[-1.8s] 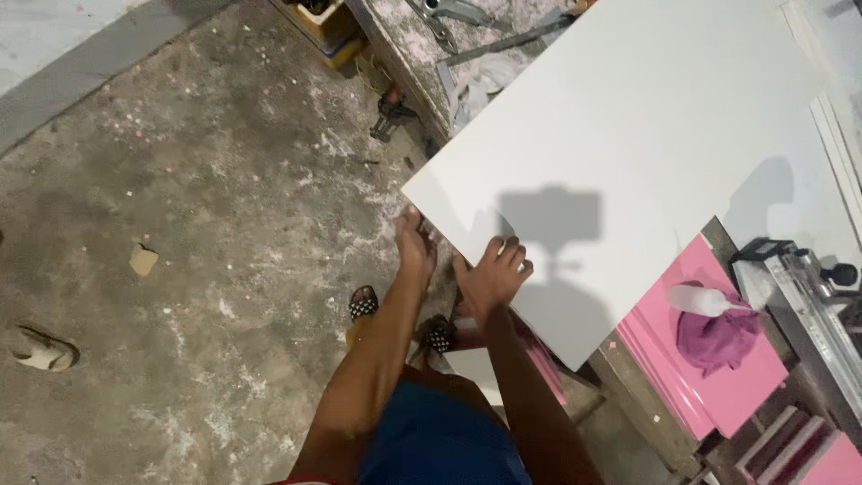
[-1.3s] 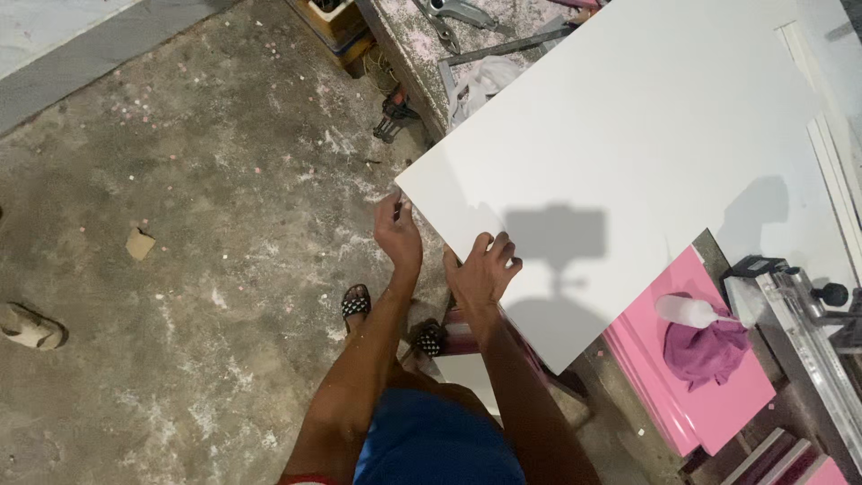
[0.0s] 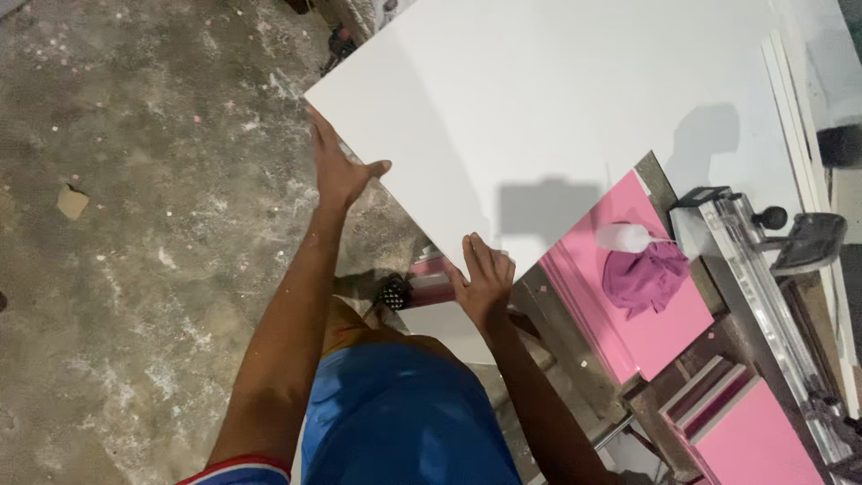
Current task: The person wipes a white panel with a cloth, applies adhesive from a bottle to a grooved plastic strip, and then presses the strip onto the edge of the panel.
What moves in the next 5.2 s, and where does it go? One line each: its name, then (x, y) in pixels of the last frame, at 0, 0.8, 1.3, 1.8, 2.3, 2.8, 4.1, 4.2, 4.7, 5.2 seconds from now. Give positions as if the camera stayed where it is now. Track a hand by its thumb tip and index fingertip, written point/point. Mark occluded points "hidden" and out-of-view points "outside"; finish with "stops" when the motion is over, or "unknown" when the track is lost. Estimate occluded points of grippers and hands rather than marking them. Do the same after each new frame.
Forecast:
large white panel: (545, 94) (553, 104) (552, 108) (554, 102) (550, 100) (548, 101) (547, 86) (548, 86) (554, 79) (552, 74)
left hand: (394, 163)/(309, 104) (452, 275)/(446, 191) (447, 262)/(446, 205) (441, 254)/(446, 194) (436, 259)/(441, 168) (426, 238)/(427, 153) (393, 199)/(380, 133) (391, 195)/(376, 124) (360, 159)/(334, 95) (345, 147)/(328, 92)
right hand: (450, 264)/(464, 239) (475, 285)/(482, 267) (477, 284)/(482, 270) (473, 286)/(482, 271) (473, 290)/(484, 274) (472, 289)/(483, 275) (471, 289)/(485, 273) (469, 289)/(484, 273) (473, 290)/(486, 275) (479, 291)/(489, 275)

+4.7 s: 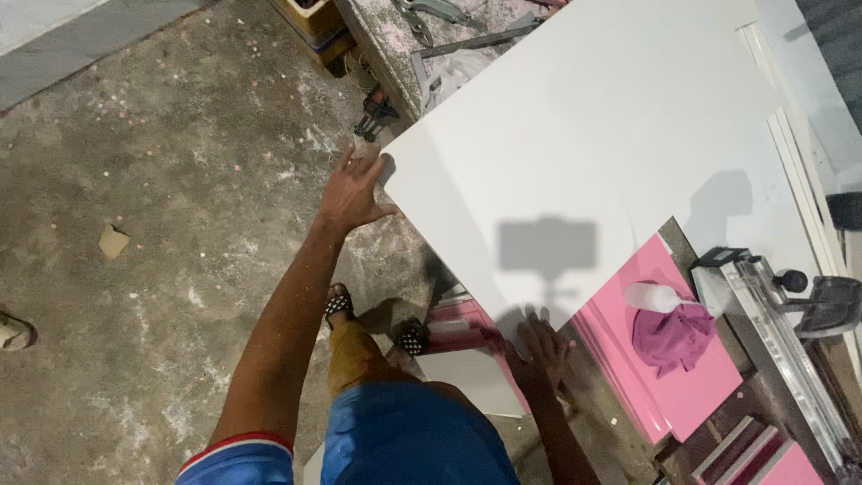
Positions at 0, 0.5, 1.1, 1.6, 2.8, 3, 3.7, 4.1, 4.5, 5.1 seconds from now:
left hand: (403, 213)/(385, 156) (390, 201)/(379, 153) (364, 174)/(370, 167) (393, 235)/(390, 223) (415, 181)/(434, 174) (426, 209)/(444, 202) (407, 156)/(410, 141) (389, 103)/(393, 85) (392, 100)/(396, 88) (436, 174)/(434, 158)
right hand: (506, 338)/(520, 324) (511, 339)/(521, 324) (506, 337)/(525, 323) (437, 259)/(476, 231) (532, 216)/(555, 188) (529, 216)/(553, 185) (532, 214)/(555, 187) (530, 211)/(554, 184) (530, 209)/(555, 185) (534, 208)/(561, 183)

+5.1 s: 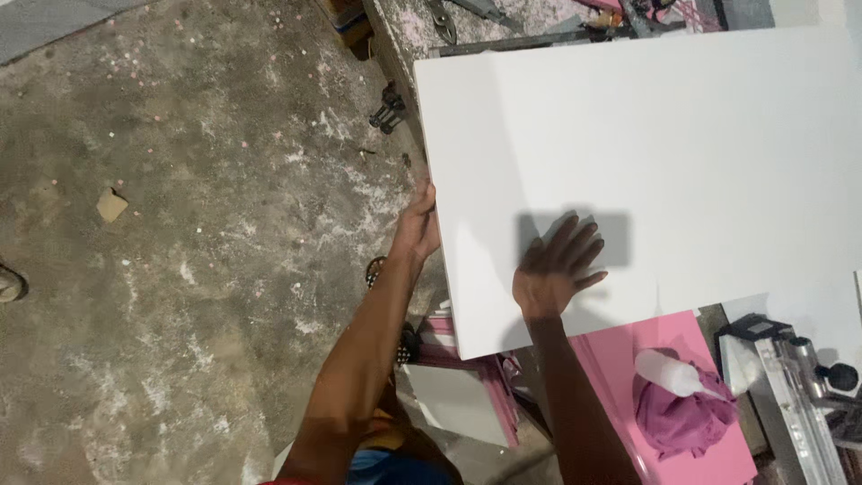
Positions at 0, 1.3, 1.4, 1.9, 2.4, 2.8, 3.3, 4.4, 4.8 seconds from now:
large white panel: (630, 178) (635, 196) (636, 198) (636, 193) (647, 183) (651, 184) (649, 186) (640, 190) (645, 183)
left hand: (434, 185)/(436, 165) (452, 324)/(476, 323) (453, 330)/(481, 334) (454, 335)/(483, 348) (459, 342)/(479, 343) (452, 301)/(466, 299) (430, 177)/(435, 180) (426, 74)/(434, 65) (433, 131)/(443, 120)

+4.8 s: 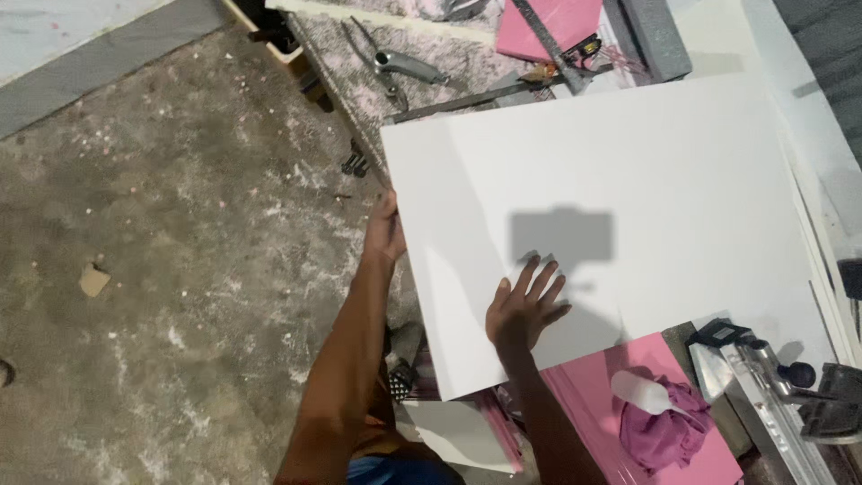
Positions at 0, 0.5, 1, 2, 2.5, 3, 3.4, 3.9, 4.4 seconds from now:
large white panel: (593, 222) (594, 226) (598, 229) (598, 232) (591, 231) (589, 230) (572, 225) (553, 222) (528, 206)
left hand: (396, 192)/(405, 179) (420, 292)/(433, 281) (436, 365)/(452, 366) (417, 282)/(433, 279) (393, 198)/(415, 198) (375, 95)/(389, 107) (486, 115)/(467, 127) (464, 125)/(439, 155) (321, 175)/(316, 203)
right hand: (505, 282)/(536, 260) (507, 278)/(539, 257) (511, 276)/(540, 255) (509, 280)/(539, 259) (506, 288)/(538, 265) (506, 282)/(537, 260) (530, 314)/(566, 318) (516, 360)/(503, 374) (498, 387)/(496, 389)

